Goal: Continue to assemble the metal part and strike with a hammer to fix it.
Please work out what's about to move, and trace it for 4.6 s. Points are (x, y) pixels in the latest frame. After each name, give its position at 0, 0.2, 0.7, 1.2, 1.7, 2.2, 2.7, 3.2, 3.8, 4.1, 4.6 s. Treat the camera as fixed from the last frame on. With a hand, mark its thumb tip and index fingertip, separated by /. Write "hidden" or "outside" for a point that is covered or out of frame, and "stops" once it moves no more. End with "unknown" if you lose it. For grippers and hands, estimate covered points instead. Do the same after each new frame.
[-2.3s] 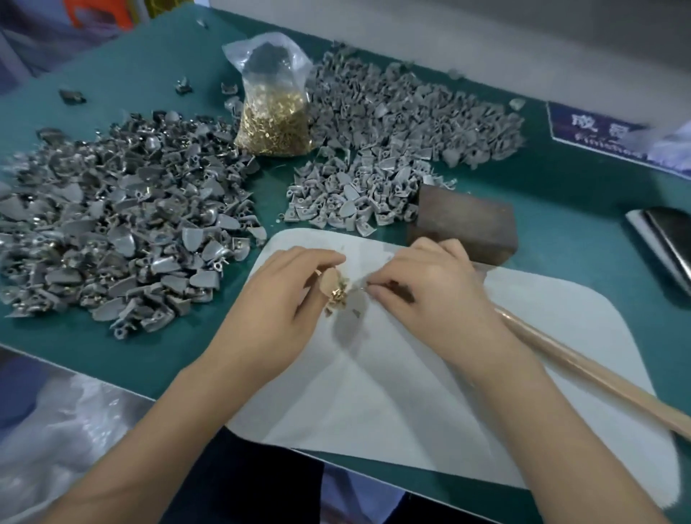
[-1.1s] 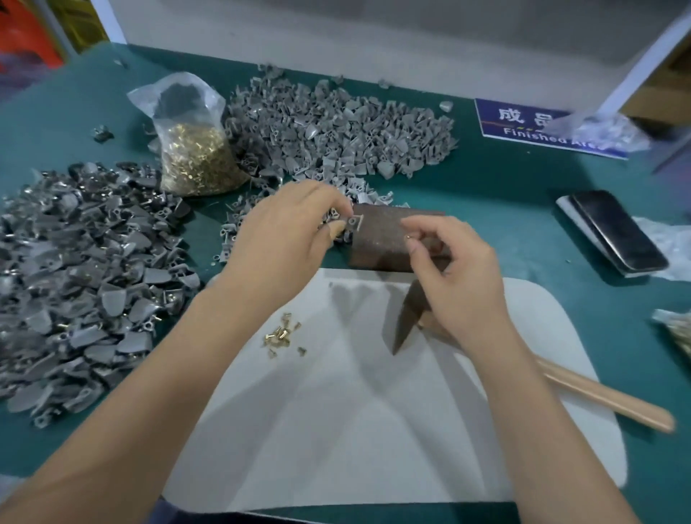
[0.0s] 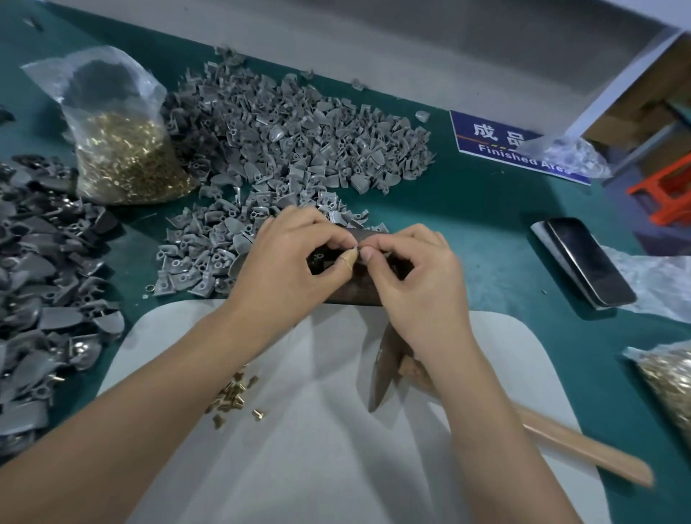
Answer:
wooden-handled hammer: (516, 416) (516, 416) (516, 416) (516, 416) (516, 416) (516, 416) (503, 424) (497, 283) (487, 307) (504, 313) (499, 314)
right hand: (368, 249)/(360, 248) (366, 248)/(353, 247) (367, 247)/(355, 253) (368, 248)/(358, 257) (369, 252)/(360, 248) (371, 254)/(363, 241) (446, 397)/(438, 376) (451, 239)/(443, 246) (442, 252)/(435, 244) (461, 253)/(449, 244) (447, 261)/(434, 243)

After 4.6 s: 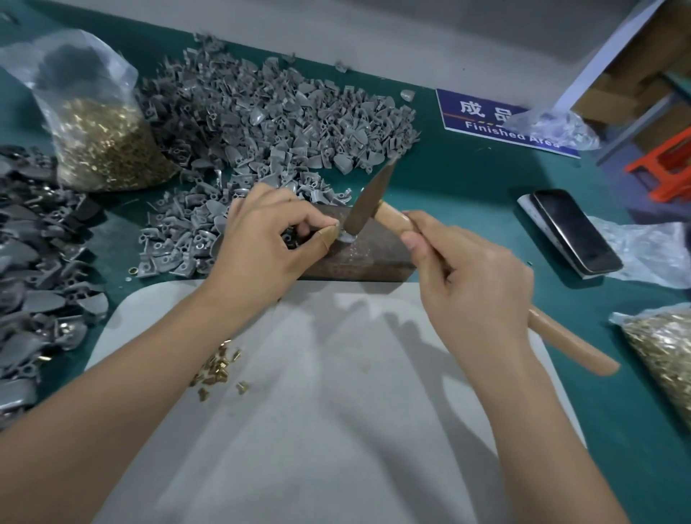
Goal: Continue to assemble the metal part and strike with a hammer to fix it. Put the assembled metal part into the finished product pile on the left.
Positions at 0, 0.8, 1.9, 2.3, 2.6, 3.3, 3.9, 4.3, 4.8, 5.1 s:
wooden-handled hammer: (473, 277) (478, 353) (473, 360) stops
small gray metal part: (345, 236) (350, 235) outside outside hidden hidden hidden hidden hidden hidden
small heap of gray metal parts: (205, 225) (205, 225) (205, 225) (205, 225) (205, 225) (205, 225) (205, 225) (205, 225) (246, 214) (249, 206)
left hand: (338, 227)/(333, 227) (341, 230)/(336, 228) outside outside (143, 365)/(158, 348) (210, 285)/(214, 284) (234, 266)/(221, 256) (232, 256)/(210, 227) (259, 243)/(206, 186) (289, 178)/(293, 159)
right hand: (422, 228)/(410, 213) (406, 344)/(402, 317) outside outside (183, 292)/(172, 293) (242, 344)/(248, 342) (315, 285)/(311, 289) (314, 287)/(311, 289) (305, 292)/(302, 293) (310, 281)/(306, 285)

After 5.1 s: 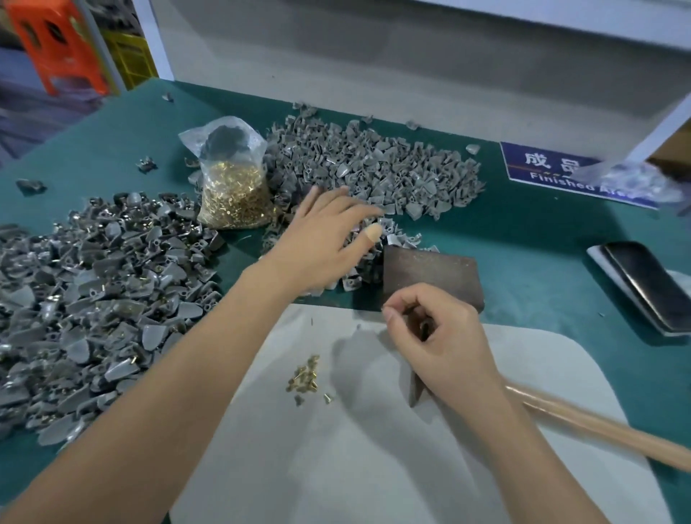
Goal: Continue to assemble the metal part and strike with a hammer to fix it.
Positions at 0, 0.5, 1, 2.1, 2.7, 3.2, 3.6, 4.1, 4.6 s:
small heap of gray metal parts: (345, 246) (349, 259) (330, 263) (301, 250) (297, 248) (296, 253) stops
left hand: (378, 225)/(378, 208) (456, 202)/(452, 254) (412, 213)/(407, 253) (366, 289)/(381, 265) (370, 290)/(377, 276) (370, 275)/(375, 257) (373, 251)/(352, 252) (368, 244)/(364, 250) (364, 263)/(362, 264)
right hand: (392, 312)/(390, 315) (429, 288)/(429, 292) (406, 299)/(408, 303) (401, 302)/(400, 304) stops

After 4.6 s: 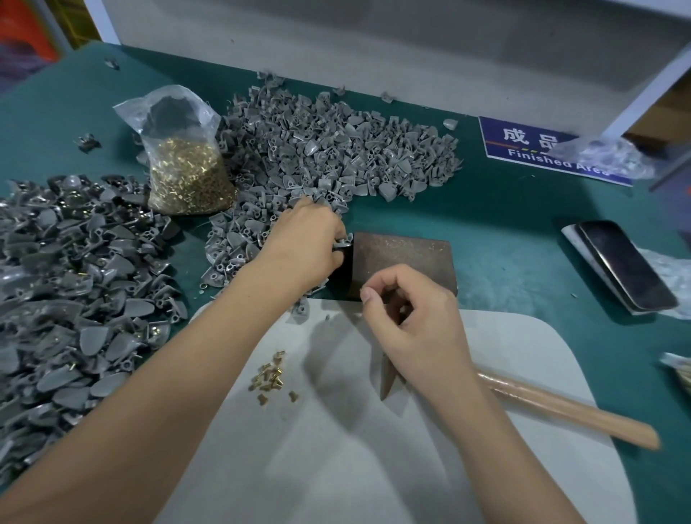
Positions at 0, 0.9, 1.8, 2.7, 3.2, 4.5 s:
small gray metal part: (342, 243) (299, 365) hidden hidden hidden (395, 262)
left hand: (332, 251)/(329, 252) (314, 371)/(310, 372) unknown
right hand: (369, 293)/(369, 299) (357, 303)/(354, 308) unknown

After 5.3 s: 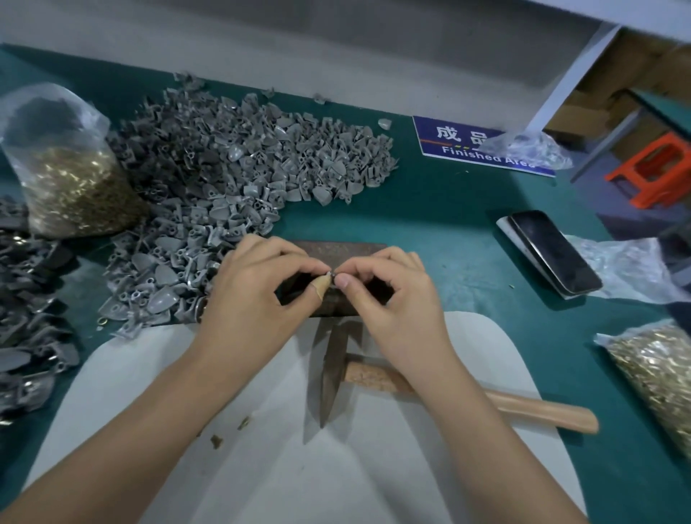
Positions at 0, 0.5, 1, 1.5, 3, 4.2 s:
wooden-handled hammer: (453, 393) (453, 393) (453, 393) (453, 393) (464, 319) (443, 333)
small gray metal part: (333, 277) (334, 276) (332, 275) (332, 276) (320, 277) (317, 280)
left hand: (327, 278)/(327, 269) (327, 278)/(327, 269) (327, 278)/(328, 269) (329, 276)/(327, 268) (307, 267)/(307, 269) (308, 268)/(308, 263)
right hand: (341, 278)/(334, 277) (340, 274)/(336, 277) (340, 274)/(332, 276) (337, 273)/(329, 276) (399, 265)/(382, 250) (383, 294)/(368, 259)

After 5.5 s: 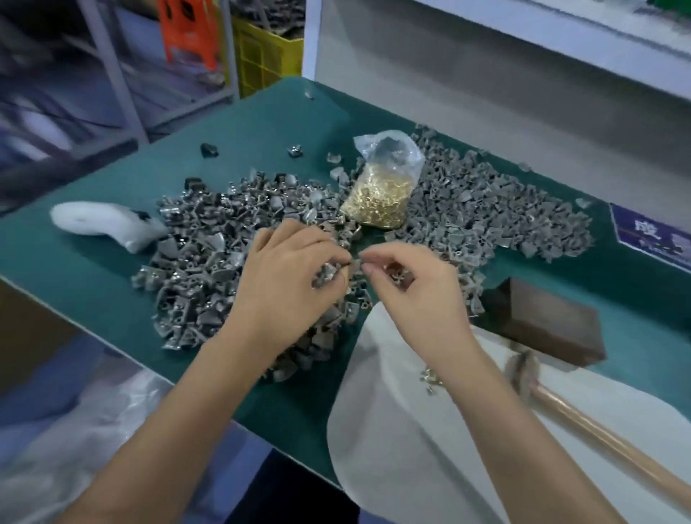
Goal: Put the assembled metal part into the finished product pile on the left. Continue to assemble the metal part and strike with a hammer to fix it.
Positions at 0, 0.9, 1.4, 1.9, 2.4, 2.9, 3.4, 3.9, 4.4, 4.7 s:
small gray metal part: hidden (395, 297) (395, 297) (395, 297) (404, 306) (488, 292) (479, 282) (485, 307) stops
left hand: (340, 270)/(344, 263) (346, 278)/(341, 282) (425, 328)/(424, 329) (424, 340)/(430, 342) (458, 320)/(468, 318) (533, 301)/(541, 296) (532, 300)/(534, 292) (531, 309)/(539, 302) (536, 305)/(537, 303) (533, 304)/(535, 302)
right hand: (369, 267)/(360, 253) (396, 273)/(389, 273) (459, 355)/(446, 349) (466, 375)/(466, 382) (535, 318)/(529, 312) (573, 308)/(573, 303) (578, 303)/(571, 299) (562, 308)/(558, 306) (546, 307)/(542, 308) (548, 302)/(541, 301)

